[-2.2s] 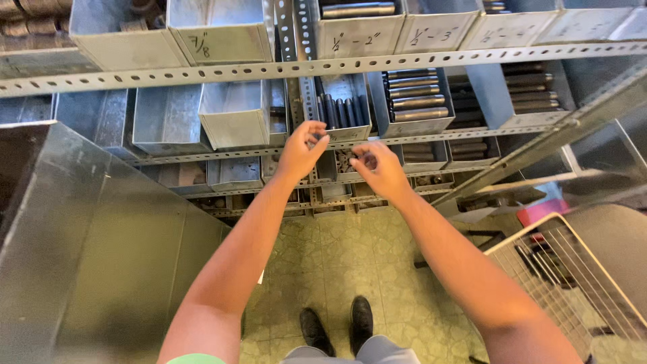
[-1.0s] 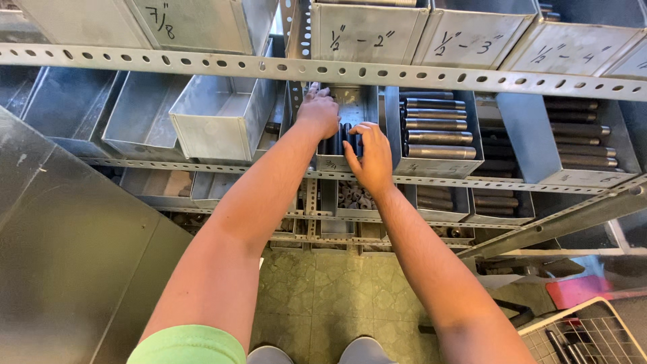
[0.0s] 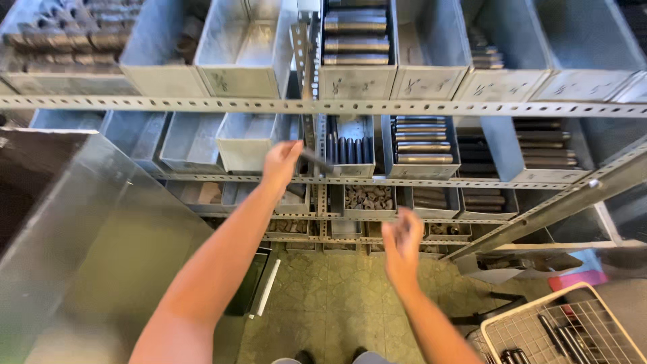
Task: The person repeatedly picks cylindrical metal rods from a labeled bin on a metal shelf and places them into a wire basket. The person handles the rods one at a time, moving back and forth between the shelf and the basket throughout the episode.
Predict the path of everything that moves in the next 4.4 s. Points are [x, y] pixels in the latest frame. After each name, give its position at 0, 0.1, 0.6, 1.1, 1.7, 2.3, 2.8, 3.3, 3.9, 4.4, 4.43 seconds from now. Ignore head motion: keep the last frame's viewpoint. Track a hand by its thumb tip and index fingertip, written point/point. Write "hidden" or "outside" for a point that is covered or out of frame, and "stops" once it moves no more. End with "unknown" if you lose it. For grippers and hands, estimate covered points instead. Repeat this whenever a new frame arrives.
dark metal rod: [315, 160] [308, 178] [332, 292] [395, 361] outside outside outside outside hidden hidden hidden
left hand: [301, 145]/[298, 146] [286, 161]/[290, 171] [300, 268]/[316, 274] [370, 337]/[375, 337] outside/[484, 358] [495, 355]/[489, 347] [490, 348]/[484, 339] [511, 349]/[505, 339] [522, 356]/[505, 336] [444, 317]/[431, 293] [431, 312]/[422, 290]
right hand: [383, 224]/[398, 207] [389, 258]/[399, 243] [408, 316]/[416, 301] outside outside outside outside outside outside [502, 325]/[492, 295] [493, 322]/[484, 292]

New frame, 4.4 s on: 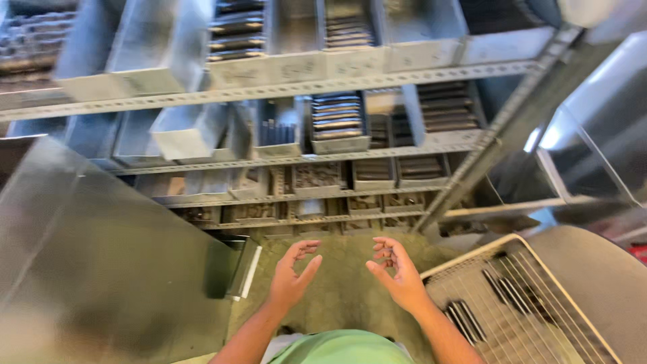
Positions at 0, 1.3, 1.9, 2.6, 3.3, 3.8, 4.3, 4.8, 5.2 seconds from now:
dark metal rod: hidden [262, 115] [262, 115] [268, 123] [274, 130] [260, 111] [225, 174] [250, 256] [317, 288]
left hand: [319, 258]/[319, 244] [238, 191]/[241, 185] [256, 142]/[259, 135] [272, 121]/[272, 120] [276, 119]/[270, 110] [269, 116]/[264, 110] [198, 172]/[206, 172] [224, 245]/[232, 243] [297, 262]/[300, 265]
right hand: [372, 262]/[374, 242] [265, 192]/[275, 181] [274, 146]/[274, 135] [274, 138]/[275, 129] [278, 143]/[272, 133] [296, 190]/[295, 179] [283, 226]/[287, 213] [295, 258]/[299, 243] [378, 339]/[388, 323]

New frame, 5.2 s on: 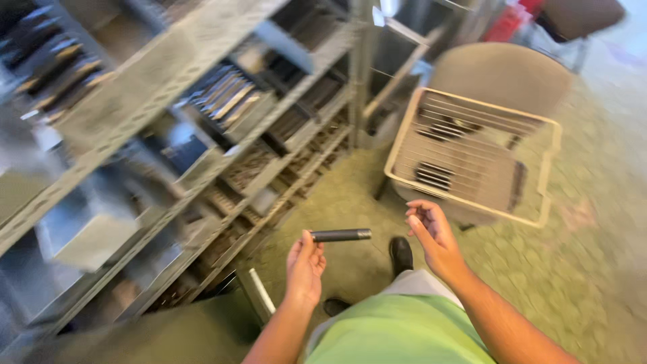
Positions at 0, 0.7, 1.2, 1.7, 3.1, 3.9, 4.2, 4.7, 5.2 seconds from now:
dark metal rod: [340, 236] [446, 183] [434, 183] [427, 186] hidden hidden hidden hidden hidden
left hand: [307, 234]/[310, 235] [427, 172]/[416, 178] [423, 177]/[418, 180] [414, 181]/[409, 185] [358, 197]/[351, 195] [238, 282]/[230, 266] [211, 292]/[209, 274] [213, 289]/[213, 271] [218, 242]/[212, 230]
right hand: [414, 221]/[410, 206] [510, 168]/[505, 164] [490, 174]/[487, 173] [487, 177]/[484, 177] [422, 146]/[411, 139] [310, 211]/[297, 201] [287, 227]/[277, 214] [286, 227]/[274, 212] [270, 199]/[260, 189]

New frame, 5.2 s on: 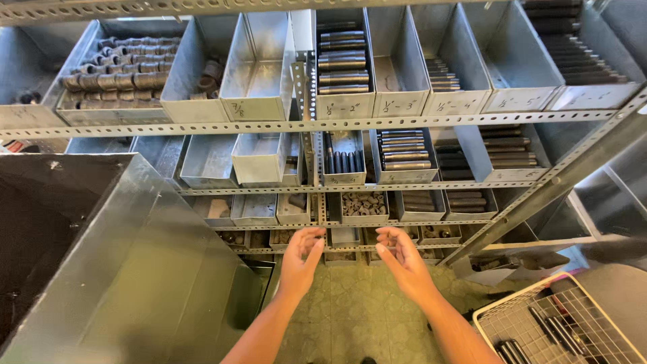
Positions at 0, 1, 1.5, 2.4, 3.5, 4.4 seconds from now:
dark metal rod: [329, 148] [329, 148] [325, 141] [330, 130] [382, 246] [494, 358]
left hand: [322, 241]/[322, 229] [338, 189]/[340, 169] [338, 191]/[340, 171] [340, 192]/[340, 174] [324, 300]/[322, 285] [410, 301]/[413, 292]
right hand: [380, 247]/[377, 233] [341, 154]/[341, 144] [327, 147]/[334, 144] [340, 128]/[345, 129] [404, 267]/[400, 266] outside

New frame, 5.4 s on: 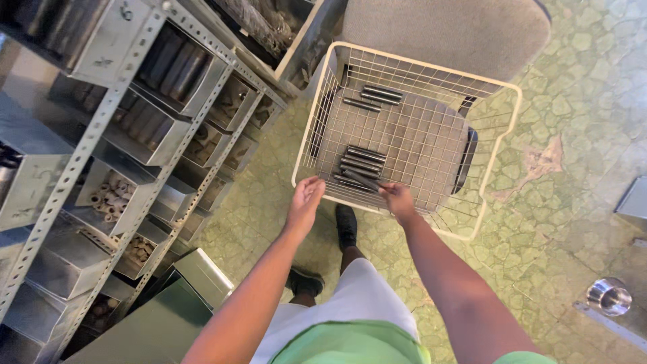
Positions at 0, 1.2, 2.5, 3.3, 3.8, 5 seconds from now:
left hand: [325, 182]/[318, 178] [275, 232]/[271, 220] outside outside outside outside
right hand: [378, 188]/[381, 183] [364, 190]/[365, 184] outside outside outside outside

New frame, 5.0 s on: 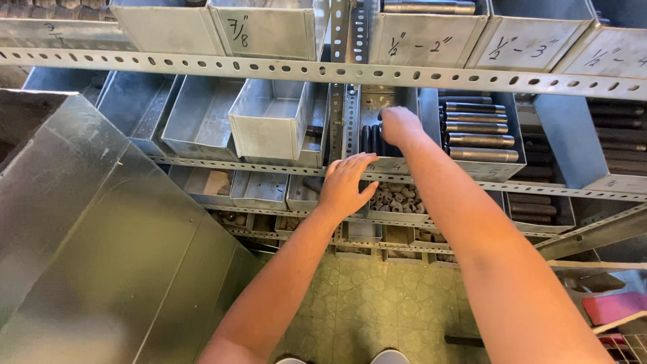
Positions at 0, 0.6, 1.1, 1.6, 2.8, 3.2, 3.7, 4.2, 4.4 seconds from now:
dark metal rod: [385, 138] [394, 140] [429, 168] [451, 299] outside outside outside outside outside
left hand: [375, 183]/[377, 156] [376, 183]/[378, 159] [358, 223]/[350, 202] [321, 337]/[326, 315] outside outside outside outside outside
right hand: [385, 126]/[386, 126] [394, 125]/[397, 119] [468, 170]/[468, 178] [480, 339]/[465, 336] outside outside outside outside outside

